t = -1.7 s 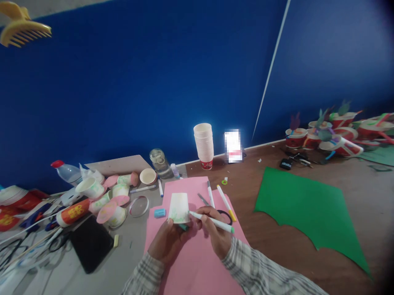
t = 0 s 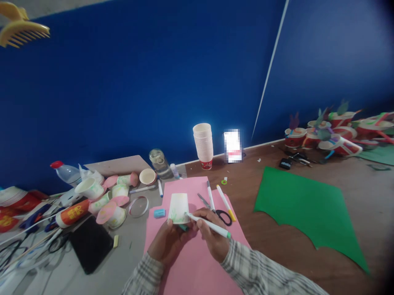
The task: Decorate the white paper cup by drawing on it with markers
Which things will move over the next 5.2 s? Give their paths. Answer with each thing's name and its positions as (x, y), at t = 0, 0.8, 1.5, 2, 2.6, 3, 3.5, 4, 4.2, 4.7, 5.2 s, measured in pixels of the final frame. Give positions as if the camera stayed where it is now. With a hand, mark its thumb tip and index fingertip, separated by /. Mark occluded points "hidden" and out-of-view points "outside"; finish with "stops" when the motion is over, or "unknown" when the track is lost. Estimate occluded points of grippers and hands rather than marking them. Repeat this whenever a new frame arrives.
right hand: (199, 219)/(193, 218) (200, 216)/(195, 215) (201, 220)/(195, 219) (201, 222)/(193, 221) (198, 224)/(191, 222) (197, 225)/(191, 221) (198, 224)/(191, 219) (199, 226)/(191, 226) (200, 223)/(193, 223) (199, 222)/(193, 221) (201, 220)/(194, 218)

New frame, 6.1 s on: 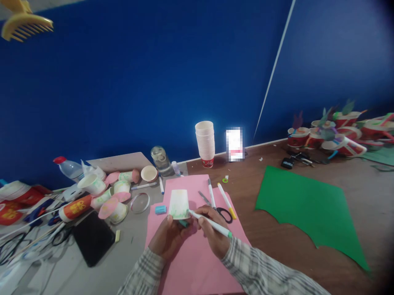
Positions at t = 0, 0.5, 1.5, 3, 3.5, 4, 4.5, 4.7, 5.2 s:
white paper cup with green drawing: (179, 204) (177, 203) (175, 202) (165, 200) (166, 201) (171, 205) (172, 203) (173, 204) (176, 206)
green marker: (211, 223) (212, 222) (211, 225) (190, 259) (188, 253) (188, 254) (189, 247) (190, 247) (190, 252)
green marker cap: (183, 223) (181, 222) (179, 224) (173, 219) (174, 220) (175, 224) (178, 223) (179, 225) (180, 226)
left hand: (170, 215)/(183, 206) (169, 214)/(181, 205) (168, 214)/(179, 210) (158, 208)/(174, 203) (158, 209)/(174, 204) (163, 212)/(177, 211) (163, 212)/(178, 209) (163, 213)/(180, 210) (168, 216)/(182, 215)
right hand: (201, 217)/(195, 216) (204, 214)/(198, 210) (202, 214)/(197, 203) (188, 262)/(175, 246) (183, 251)/(171, 241) (180, 250)/(174, 242) (181, 245)/(176, 240) (182, 241)/(179, 243) (183, 236)/(179, 242)

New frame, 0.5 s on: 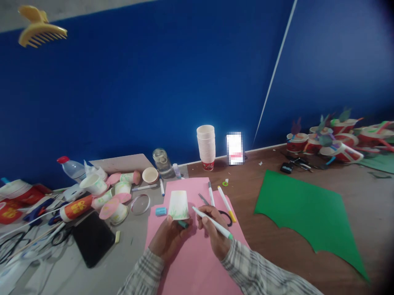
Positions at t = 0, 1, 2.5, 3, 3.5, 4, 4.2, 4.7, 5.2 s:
white paper cup with green drawing: (179, 205) (177, 203) (167, 202) (168, 202) (173, 206) (174, 205) (175, 206) (178, 207) (156, 201)
green marker: (213, 223) (212, 227) (192, 258) (189, 253) (189, 255) (190, 248) (191, 248) (191, 253) (194, 235)
green marker cap: (182, 224) (180, 225) (174, 221) (175, 222) (177, 225) (179, 224) (180, 226) (181, 228) (188, 209)
left hand: (170, 215)/(182, 207) (169, 215)/(180, 211) (159, 210)/(175, 204) (159, 210)/(175, 206) (164, 214)/(178, 212) (164, 213)/(179, 210) (165, 215)/(181, 212) (169, 217)/(183, 217) (147, 211)/(164, 201)
right hand: (204, 216)/(199, 212) (202, 216)/(198, 205) (189, 262)/(177, 247) (183, 253)/(172, 242) (180, 251)/(174, 244) (182, 246)/(177, 241) (183, 243)/(179, 245) (184, 237)/(179, 244) (190, 231)/(181, 220)

